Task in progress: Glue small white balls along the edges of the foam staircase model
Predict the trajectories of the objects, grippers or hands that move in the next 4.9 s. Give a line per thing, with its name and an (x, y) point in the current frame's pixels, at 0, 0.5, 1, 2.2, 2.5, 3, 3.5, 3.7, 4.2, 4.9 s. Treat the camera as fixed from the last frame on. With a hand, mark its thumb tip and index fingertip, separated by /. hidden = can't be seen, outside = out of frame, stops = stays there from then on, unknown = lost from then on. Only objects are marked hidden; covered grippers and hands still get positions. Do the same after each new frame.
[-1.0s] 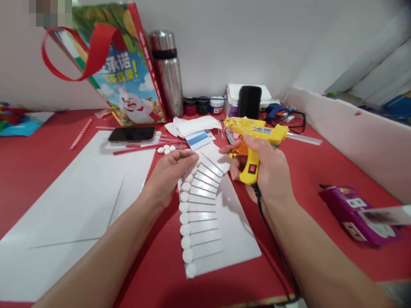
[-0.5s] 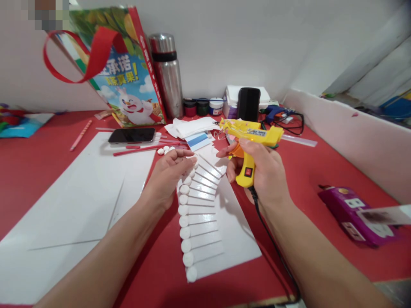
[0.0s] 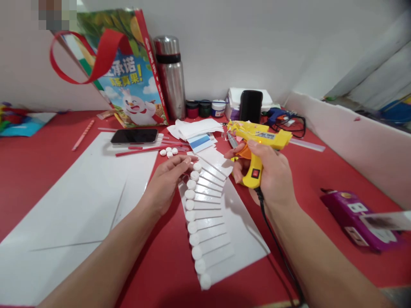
yellow hot glue gun: (258, 144) (258, 145) (260, 143) (264, 141) (267, 140) (268, 140) (270, 140) (271, 139) (264, 141) (262, 140)
small white foam ball: hidden hidden hidden hidden hidden hidden hidden (170, 149) (177, 153) (178, 156)
small white foam piece: hidden hidden hidden (155, 156) (158, 141) (160, 136) stops
left hand: (193, 159)/(197, 159) (192, 159)/(198, 162) (196, 161)/(198, 162) (158, 148)/(158, 146) (162, 147)/(162, 140) (168, 155)/(168, 154) (170, 155)/(173, 155) (175, 151)/(172, 147) (175, 153)/(184, 152) (182, 155)/(182, 153)
right hand: (248, 141)/(239, 152) (247, 141)/(240, 154) (250, 141)/(243, 150) (253, 139)/(246, 148) (257, 137)/(249, 146) (259, 137)/(250, 146) (260, 137)/(253, 147) (261, 133)/(252, 147) (254, 138)/(244, 147) (252, 139)/(244, 148)

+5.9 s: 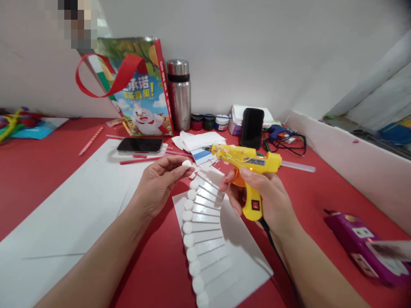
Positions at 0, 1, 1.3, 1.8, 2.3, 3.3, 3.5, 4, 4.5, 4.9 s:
yellow hot glue gun: (250, 168) (239, 177) (238, 176) (239, 176) (239, 176) (238, 175) (237, 176) (236, 176) (255, 165) (256, 163)
small white foam ball: (187, 164) (188, 165) (186, 164) (189, 166) (185, 163) (185, 163) (185, 163) (185, 162) (187, 166) (194, 174)
left hand: (190, 166)/(187, 161) (189, 166)/(189, 160) (187, 166)/(186, 159) (188, 167)/(189, 160) (187, 165)/(185, 158) (186, 165)/(185, 160) (187, 165)/(185, 160) (187, 164)/(185, 158) (190, 168)/(189, 160) (196, 176)/(197, 168)
right hand: (240, 169)/(228, 181) (225, 179)/(225, 199) (224, 180)/(227, 201) (224, 179)/(228, 200) (225, 180)/(228, 200) (224, 179)/(224, 197) (223, 179)/(223, 198) (222, 180)/(222, 199) (248, 161)/(240, 176) (244, 161)/(245, 173)

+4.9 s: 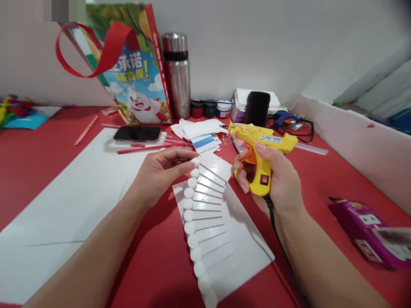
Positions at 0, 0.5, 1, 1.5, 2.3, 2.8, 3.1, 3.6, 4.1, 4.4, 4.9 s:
small white foam ball: (195, 162) (196, 163) (198, 163) (199, 164) (199, 166) (201, 168) (202, 168) (198, 158) (200, 165) (199, 163) (201, 167)
left hand: (197, 164)/(197, 155) (199, 164)/(199, 157) (199, 166)/(197, 162) (199, 168)/(196, 165) (195, 165)/(205, 162) (199, 167)/(207, 164) (200, 167)/(208, 165) (200, 157)/(194, 165) (208, 166)/(193, 167) (200, 162)/(192, 170) (206, 167)/(194, 169)
right hand: (249, 146)/(250, 159) (252, 144)/(240, 156) stops

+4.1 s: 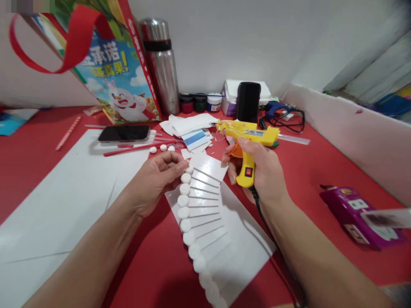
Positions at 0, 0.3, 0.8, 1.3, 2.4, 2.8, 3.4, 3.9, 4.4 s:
yellow hot glue gun: (249, 140) (251, 140) (249, 140) (253, 139) (254, 137) (259, 136) (246, 143) (249, 142) (250, 140)
small white foam ball: (189, 163) (188, 161) (189, 165) (183, 155) (180, 160) (174, 154) (161, 150) (168, 152) (158, 145)
left hand: (197, 163)/(183, 165) (189, 159)/(182, 168) (195, 165)/(184, 167) (187, 156)/(185, 167) (184, 162)/(192, 160) (180, 155)/(180, 153) (162, 147)/(165, 145) (173, 154)/(169, 149) (166, 150)/(161, 133)
right hand: (239, 137)/(231, 151) (241, 137)/(233, 150) (239, 136)/(232, 151) (244, 136)/(235, 148) (245, 137)/(240, 147) (247, 135)/(242, 147) (238, 144)/(224, 157) (239, 142)/(229, 155) (243, 141)/(230, 154)

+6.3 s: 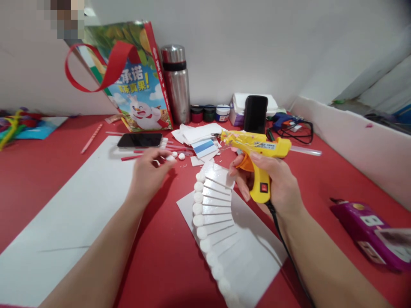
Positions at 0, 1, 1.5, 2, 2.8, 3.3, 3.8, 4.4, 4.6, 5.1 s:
yellow hot glue gun: (258, 153) (261, 154) (262, 153) (261, 155) (252, 161) (250, 163) stops
small white foam ball: (171, 158) (191, 175) stops
small white foam ball: hidden (165, 157) (177, 155) (195, 150) (190, 155) (192, 156) (191, 155) (192, 156) (193, 157) (190, 155)
left hand: (174, 159)/(171, 155) (166, 157)/(166, 157) (179, 157)/(180, 150) (200, 157)/(197, 136) (191, 158)/(192, 151) (193, 158)/(193, 151) (192, 157)/(193, 150) (192, 158)/(193, 152) (193, 159)/(194, 152) (191, 157)/(191, 151)
right hand: (250, 153)/(239, 163) (251, 153)/(242, 163) (253, 153)/(240, 163) (251, 156)/(239, 166) (237, 168)/(238, 186) (235, 171)/(239, 191) stops

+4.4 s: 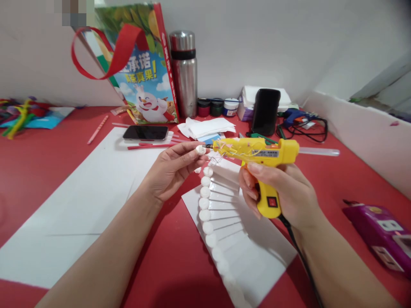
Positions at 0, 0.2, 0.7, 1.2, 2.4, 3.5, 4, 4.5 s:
yellow hot glue gun: (264, 159) (264, 159) (263, 159) (278, 153) (283, 147) (285, 147) (284, 147) (277, 146)
small white foam ball: (200, 150) (202, 151) (199, 148) (198, 147) (214, 162) stops
left hand: (201, 151)/(201, 145) (201, 153)/(203, 145) (199, 151)/(199, 144) (200, 149)/(198, 142) (216, 162)/(217, 153) (220, 157)/(218, 156) (220, 161)/(216, 160) (221, 162)/(216, 161)
right hand: (247, 165)/(253, 187) (245, 164)/(253, 187) (246, 164)/(253, 187) (267, 150)/(255, 168) (274, 142)/(258, 156) (274, 143)/(261, 157) (274, 143)/(260, 156) (249, 151)/(253, 162)

